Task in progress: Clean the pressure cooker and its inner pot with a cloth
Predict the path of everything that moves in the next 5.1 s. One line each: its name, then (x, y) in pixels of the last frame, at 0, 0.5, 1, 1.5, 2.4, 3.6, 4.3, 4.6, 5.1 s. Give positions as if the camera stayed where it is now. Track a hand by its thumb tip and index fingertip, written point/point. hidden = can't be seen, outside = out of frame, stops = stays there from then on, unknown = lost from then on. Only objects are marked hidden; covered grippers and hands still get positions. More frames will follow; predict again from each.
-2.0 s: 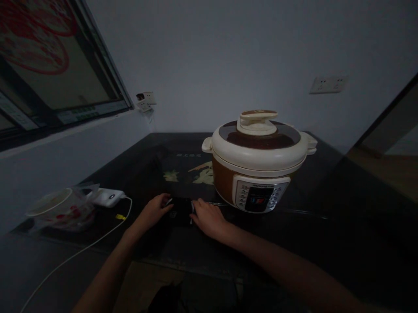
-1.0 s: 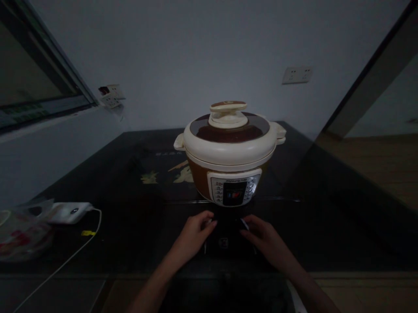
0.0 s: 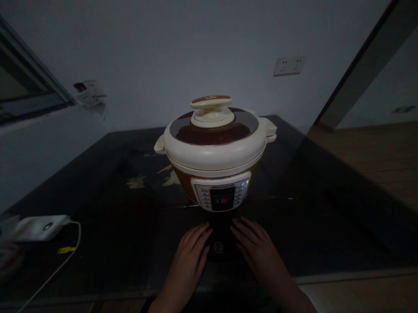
left hand: (206, 246)/(214, 231) (203, 246)/(212, 231) (151, 184)/(164, 176) (224, 105)/(224, 91) (232, 104)/(219, 102) (226, 108)/(221, 102) (222, 111)/(220, 105) stops
right hand: (240, 241)/(228, 229) (241, 240)/(228, 229) (275, 226)/(261, 225) (280, 117)/(273, 115) (281, 125)/(266, 115) (284, 123)/(264, 116) stops

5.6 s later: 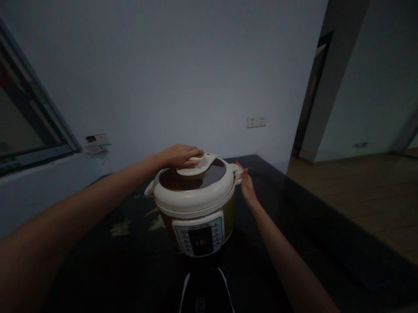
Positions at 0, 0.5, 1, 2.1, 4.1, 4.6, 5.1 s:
hinged pressure cooker lid: (194, 177) (194, 176) (193, 176) (194, 177) (287, 122) (290, 123) (280, 127)
left hand: (198, 164)/(202, 156) (199, 165)/(203, 157) (151, 159)/(156, 152) (148, 174)/(163, 175) (308, 126)/(320, 99) (304, 142)/(324, 113) (239, 141)/(253, 119)
right hand: (246, 169)/(235, 162) (246, 169)/(234, 162) (254, 166)/(240, 161) (180, 160)/(179, 157) unknown

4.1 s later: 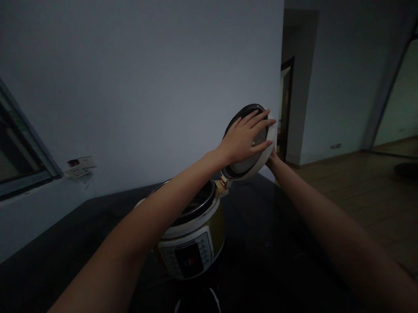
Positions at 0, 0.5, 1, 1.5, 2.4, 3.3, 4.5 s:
brown and cream pressure cooker: (186, 237) (186, 237) (186, 237) (186, 237) (185, 232) (186, 229) (186, 226)
hinged pressure cooker lid: (249, 143) (250, 144) (248, 145) (241, 147) stops
left hand: (268, 144)/(274, 122) (267, 157)/(278, 133) (212, 161)/(222, 142) (121, 223)/(117, 210) (163, 248)/(146, 227) (164, 244)/(148, 225) (151, 248)/(135, 227)

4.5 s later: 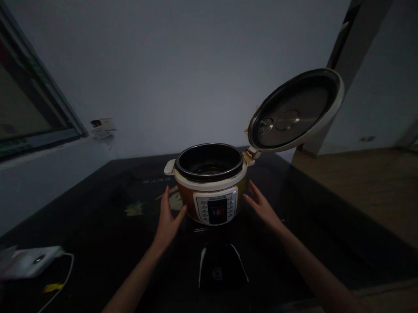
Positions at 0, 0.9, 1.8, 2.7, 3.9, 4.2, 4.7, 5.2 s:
black inner pot: (210, 162) (209, 160) (209, 160) (209, 157) (276, 142) (386, 304) (342, 288) (308, 258)
left hand: (181, 205)/(166, 186) (181, 156)/(175, 160) (182, 158)/(177, 159) (179, 150)/(174, 153) (173, 116)/(163, 133) (215, 199)/(199, 221) (247, 236)/(239, 251) (246, 231)/(240, 244)
right hand: (244, 195)/(247, 181) (236, 152)/(241, 147) (234, 155)/(236, 149) (235, 146)/(239, 141) (344, 103)/(356, 107) unknown

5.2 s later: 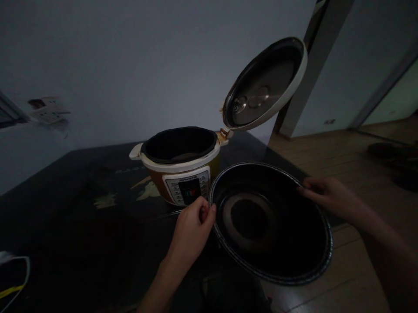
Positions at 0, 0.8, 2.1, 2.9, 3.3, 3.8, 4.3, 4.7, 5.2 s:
black cloth with white edges: hidden hidden (203, 238) (196, 247) (190, 248) (195, 256) (174, 290) (187, 300) outside
black inner pot: (268, 222) (262, 216) hidden (265, 216) (265, 216) (260, 214) (254, 232) (249, 260) (249, 263)
left hand: (214, 206)/(207, 218) (214, 202)/(208, 215) (192, 235)/(197, 233) (190, 236)/(196, 229) (180, 264)/(187, 244) (178, 289)/(193, 260) (156, 312)/(170, 291) outside/(180, 285) outside/(260, 308)
right hand: (293, 189)/(313, 198) (282, 187)/(301, 195) unknown

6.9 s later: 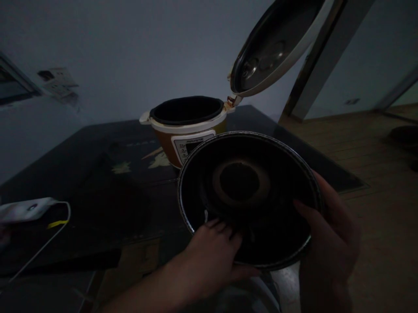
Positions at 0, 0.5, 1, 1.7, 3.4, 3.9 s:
black cloth with white edges: (229, 228) (194, 186) (221, 221) hidden (238, 236) (236, 236)
black inner pot: (249, 198) (242, 202) (241, 202) (243, 203) (242, 198) (244, 197)
left hand: (260, 275)/(243, 236) (209, 211)/(206, 211) (234, 242)/(250, 230) unknown
right hand: (293, 196)/(309, 172) (284, 203)/(296, 173) (281, 203)/(292, 172) (284, 203)/(295, 172) (284, 192)/(294, 168) (288, 195)/(303, 172)

